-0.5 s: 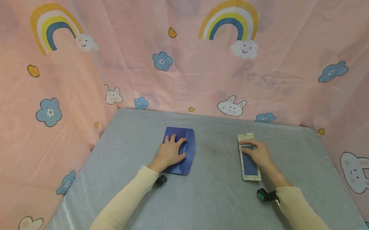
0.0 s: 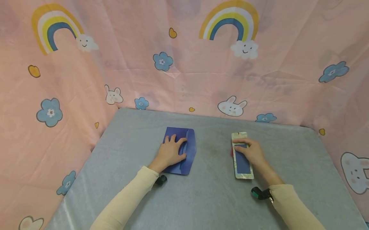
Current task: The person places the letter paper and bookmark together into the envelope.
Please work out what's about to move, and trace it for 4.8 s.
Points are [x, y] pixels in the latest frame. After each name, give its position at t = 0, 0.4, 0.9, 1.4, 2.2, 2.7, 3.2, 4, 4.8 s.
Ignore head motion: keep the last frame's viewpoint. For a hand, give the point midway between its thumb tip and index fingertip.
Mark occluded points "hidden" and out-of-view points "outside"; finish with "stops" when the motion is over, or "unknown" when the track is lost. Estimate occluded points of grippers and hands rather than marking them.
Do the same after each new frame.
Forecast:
blue letter paper and bookmark stack: [242, 156] [236, 154] [226, 153] [215, 153] [200, 152] [196, 153] [193, 151] [191, 151] [190, 152]
right hand: [238, 143] [232, 142] [222, 141] [211, 141] [198, 141] stops

